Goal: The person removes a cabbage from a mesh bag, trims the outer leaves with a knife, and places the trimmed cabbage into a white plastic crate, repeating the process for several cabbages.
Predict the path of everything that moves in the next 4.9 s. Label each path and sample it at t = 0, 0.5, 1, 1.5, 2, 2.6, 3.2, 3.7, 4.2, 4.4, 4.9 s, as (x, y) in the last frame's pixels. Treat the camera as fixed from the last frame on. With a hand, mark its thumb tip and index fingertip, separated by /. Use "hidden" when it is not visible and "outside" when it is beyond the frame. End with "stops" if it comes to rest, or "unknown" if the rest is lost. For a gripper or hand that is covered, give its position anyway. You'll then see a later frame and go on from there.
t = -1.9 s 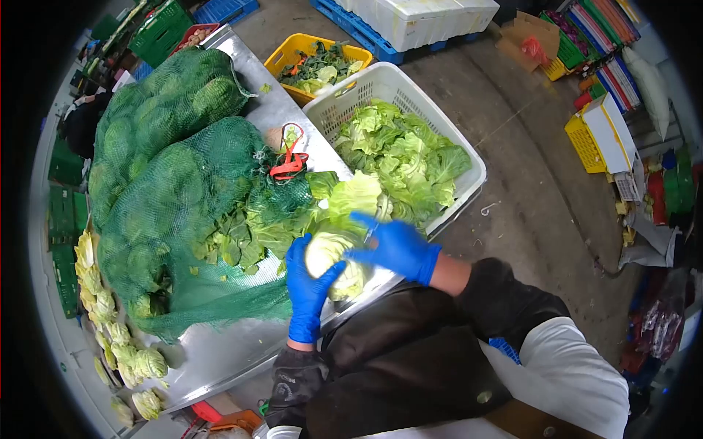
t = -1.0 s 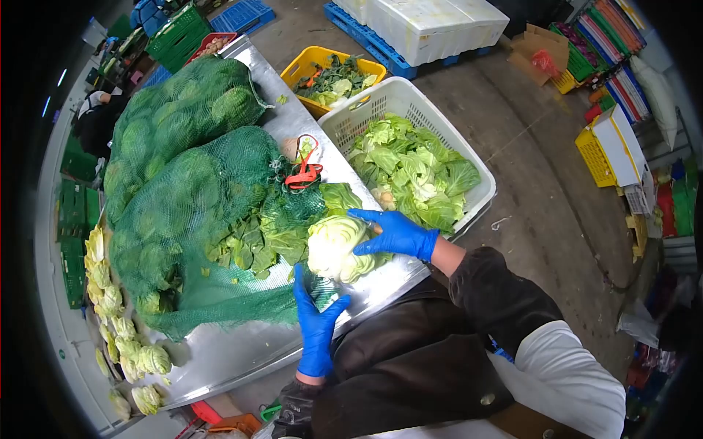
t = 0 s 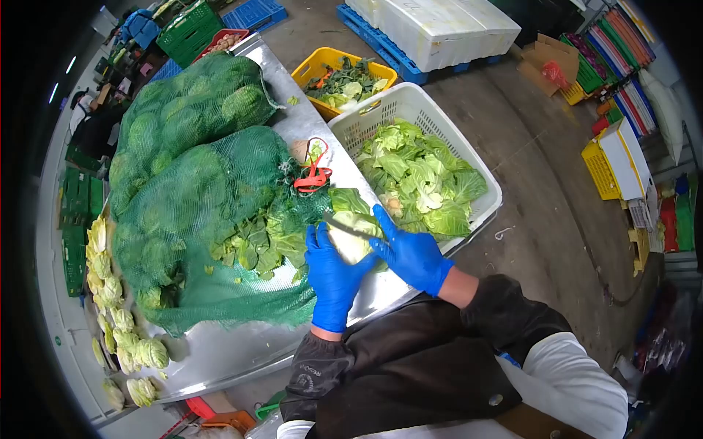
curved knife: (354, 233) (367, 218) (397, 206) (338, 222) hidden hidden (332, 173) (287, 195) (192, 144) (184, 140) (238, 152)
pale green cabbage: (351, 239) (354, 236) (336, 259) (354, 259) (322, 270) (242, 285) (133, 336) (117, 313) stops
round green cabbage: hidden hidden hidden hidden hidden hidden hidden hidden (191, 181) (194, 177) (221, 191)
loose cabbage leaves: (380, 245) (380, 245) (380, 245) (380, 245) (394, 240) (427, 210) hidden hidden hidden hidden hidden
left hand: (372, 255)/(322, 226) (380, 254)/(327, 225) (356, 280)/(302, 248) (368, 283)/(318, 242) (300, 298)/(293, 263) (220, 311)/(229, 276) (132, 356)/(130, 339) (115, 310)/(113, 300) (181, 215)/(173, 204) (188, 175)/(180, 166) (213, 203)/(204, 191)
right hand: (373, 248)/(381, 207) (367, 221)/(374, 216) (397, 220)/(412, 197) (350, 240)/(357, 218) (382, 195)/(385, 196) (342, 251)/(340, 250) (336, 202)/(335, 196) (283, 217)/(282, 215) (207, 150)/(210, 140) (198, 147)/(199, 134) (231, 181)/(248, 180)

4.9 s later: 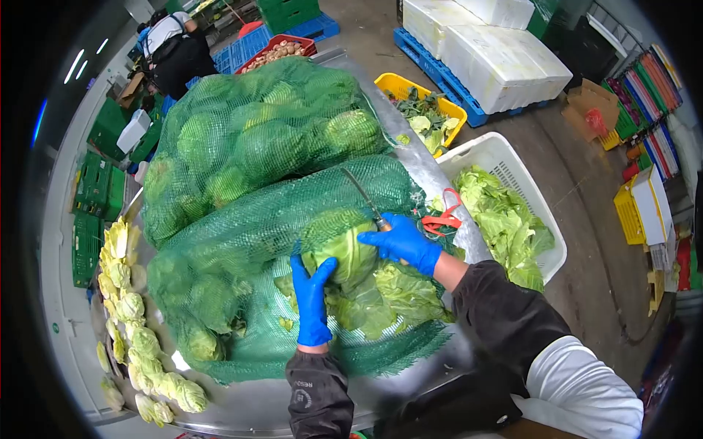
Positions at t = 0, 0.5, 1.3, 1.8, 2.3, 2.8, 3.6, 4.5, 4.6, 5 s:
curved knife: (367, 201) (492, 305) (509, 304) (507, 297) (526, 304) (543, 270) (498, 262) (501, 289) (500, 293) (497, 309)
round green cabbage: (341, 248) (442, 344) (492, 314) (490, 309) (509, 316) (486, 321) (498, 329) (498, 312) (500, 317) (492, 316)
left hand: (332, 263)/(306, 241) (462, 372)/(395, 344) (500, 327)/(466, 290) (498, 315)/(460, 281) (511, 346)/(479, 311) (485, 337)/(450, 311) (501, 349)/(467, 319) (509, 326)/(476, 295) (506, 330)/(477, 303) (503, 331)/(468, 304)
right hand: (361, 238)/(374, 237) (476, 354)/(473, 309) (517, 320)/(518, 314) (512, 308)/(511, 305) (523, 320)/(518, 287) (536, 277)/(542, 250) (517, 270)/(514, 269) (511, 301)/(509, 281) (514, 281)/(511, 282) (513, 321)/(512, 289)

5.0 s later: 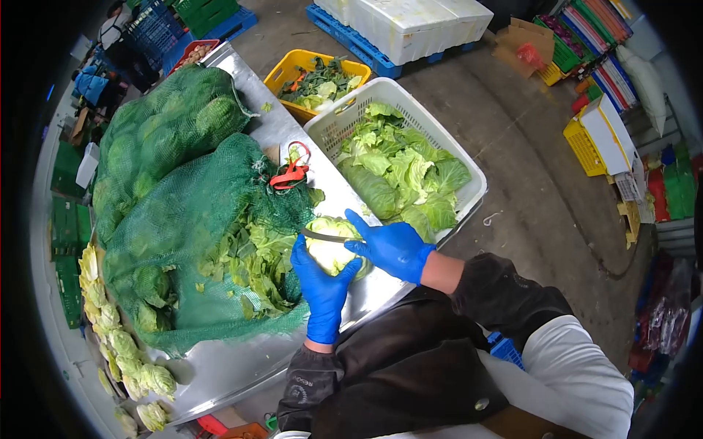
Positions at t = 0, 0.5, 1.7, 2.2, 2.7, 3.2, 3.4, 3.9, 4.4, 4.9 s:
curved knife: (332, 238) (364, 187) (333, 200) (352, 215) (362, 209) (370, 204) (356, 213) (357, 218) (338, 223) (338, 231)
round green cabbage: (335, 247) (335, 266) (352, 244) (353, 248) (362, 269) (322, 257) (345, 250) (352, 235) (345, 239) (341, 243)
left hand: (357, 264)/(303, 237) (352, 288)/(296, 262) (370, 271)/(314, 237) (368, 274)/(316, 237) (369, 296)/(320, 262) (332, 282)/(288, 258) (350, 278)/(308, 230) (371, 256)/(318, 227) (359, 253)/(314, 234) (353, 258)/(311, 236)
right hand: (351, 249)/(354, 216) (367, 196)/(374, 196) (341, 209)/(353, 207) (350, 229)/(360, 213) (362, 201)/(366, 203) (386, 226)/(390, 212) (346, 231)/(331, 202) (375, 230)/(381, 202) (351, 226)/(353, 209) (358, 239)/(351, 207)

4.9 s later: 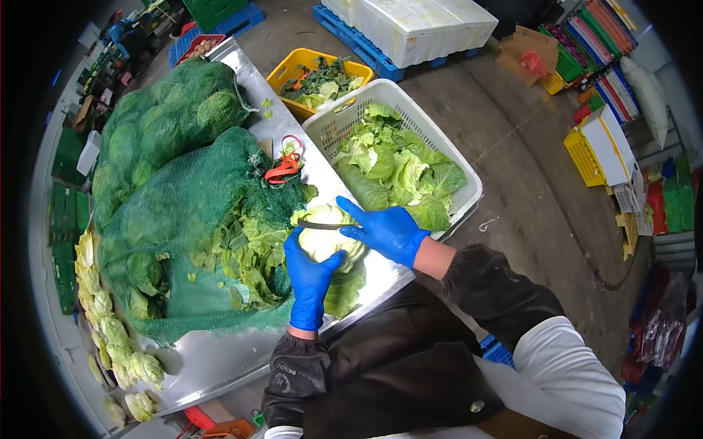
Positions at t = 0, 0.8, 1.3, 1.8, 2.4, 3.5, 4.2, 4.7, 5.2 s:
curved knife: (327, 226) (316, 182) (362, 242) (373, 211) (344, 184) (319, 188) (338, 229) (336, 193) (380, 209)
round green cabbage: (331, 238) (338, 258) (332, 261) (323, 269) (299, 272) (297, 252) (331, 238) (343, 236) (327, 268)
loose cabbage leaves: hidden (319, 210) (311, 214) (311, 214) (340, 227) hidden hidden hidden hidden
pale cabbage leaves with stem: hidden hidden hidden hidden hidden hidden hidden (317, 216) (346, 213)
left hand: (341, 254)/(301, 231) (350, 285)/(307, 253) (355, 283)/(305, 253) (341, 289)/(294, 265) (273, 294)/(277, 267) (287, 287)/(256, 245) (356, 260)/(300, 228) (366, 262)/(311, 232) (354, 288)/(299, 262)
right hand: (346, 234)/(342, 203) (337, 195)/(341, 192) (350, 259)/(350, 236) (379, 231)/(382, 210) (343, 202)/(350, 195) (324, 231)/(320, 196) (354, 243)/(360, 201) (348, 207)/(355, 195) (362, 218)/(374, 201)

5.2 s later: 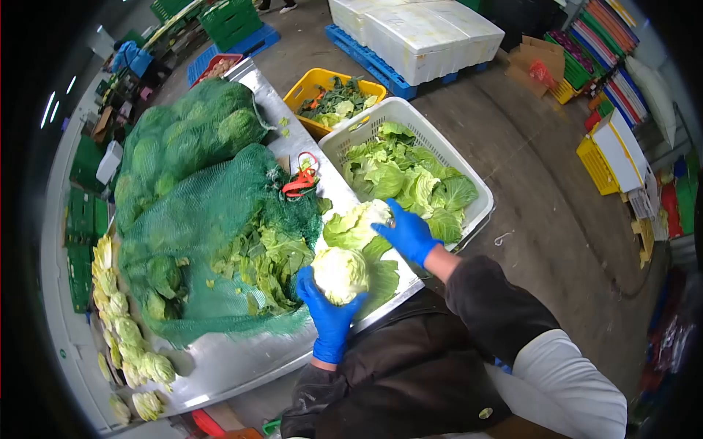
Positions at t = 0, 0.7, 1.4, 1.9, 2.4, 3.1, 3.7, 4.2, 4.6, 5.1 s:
curved knife: (389, 219) (388, 241) (323, 254) (354, 172) (308, 193) (188, 158) (212, 204) (241, 220) (364, 250) (372, 239)
round green cabbage: (339, 275) (327, 268) (268, 296) (149, 357) (120, 289) (120, 289) (120, 289) (120, 289) (120, 289) hidden
leafy green cabbage: hidden hidden hidden hidden (193, 281) (183, 284) (248, 261) (270, 275) (336, 269) (348, 262)
left hand: (364, 294)/(311, 267) (341, 276)/(294, 263) (233, 318)/(235, 291) (145, 378)/(141, 356) (146, 351)/(147, 352) (170, 241)/(163, 236) (185, 275)/(189, 271) (202, 306)/(187, 290) (317, 280)/(276, 246) (358, 260)/(321, 221)
right hand: (372, 228)/(384, 212) (383, 257)/(368, 225) (332, 272)/(329, 269) (351, 189)/(351, 183) (311, 224)/(308, 219) (202, 169)/(192, 138) (203, 218)/(210, 202) (234, 255)/(240, 247) (350, 264)/(359, 250) (378, 256)/(384, 247)

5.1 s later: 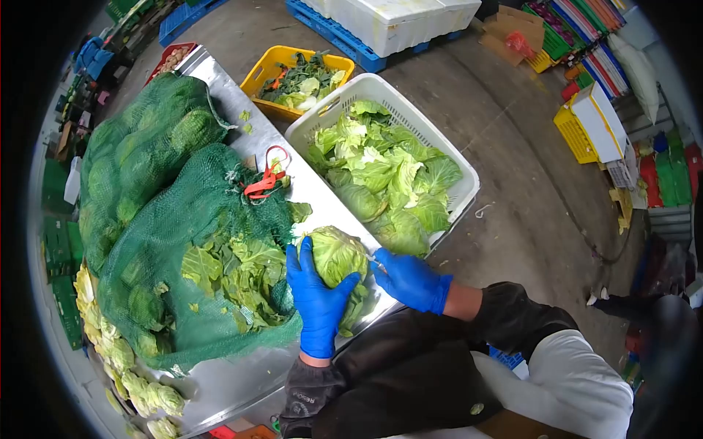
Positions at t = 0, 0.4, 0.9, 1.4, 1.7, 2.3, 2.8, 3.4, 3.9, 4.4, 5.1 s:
curved knife: (365, 255) (367, 251) (371, 240) (375, 202) (378, 177) (335, 224) (336, 238) (338, 255) (316, 264) (315, 209) (335, 252)
leafy green cabbage: (333, 260) (337, 262) (329, 245) (319, 249) (307, 253) (334, 242) (335, 241) (336, 260) (317, 245) (318, 257) (320, 257)
left hand: (352, 279)/(305, 242) (360, 274)/(315, 238) (368, 278)/(328, 241) (313, 277)/(273, 265) (297, 295)/(274, 279) (357, 272)/(301, 241) (355, 278)/(299, 244) (331, 304)/(280, 273) (338, 273)/(289, 255) (337, 295)/(288, 274) (348, 308)/(295, 293)
right hand: (374, 273)/(379, 262) (379, 267)/(384, 257) (380, 264)/(379, 251) (375, 263)/(362, 224) (392, 203)/(391, 173) (345, 253)/(351, 214) (336, 228)/(341, 218) (331, 279)/(312, 248) (337, 270)/(328, 229) (328, 217)/(338, 212) (325, 277)/(324, 243)

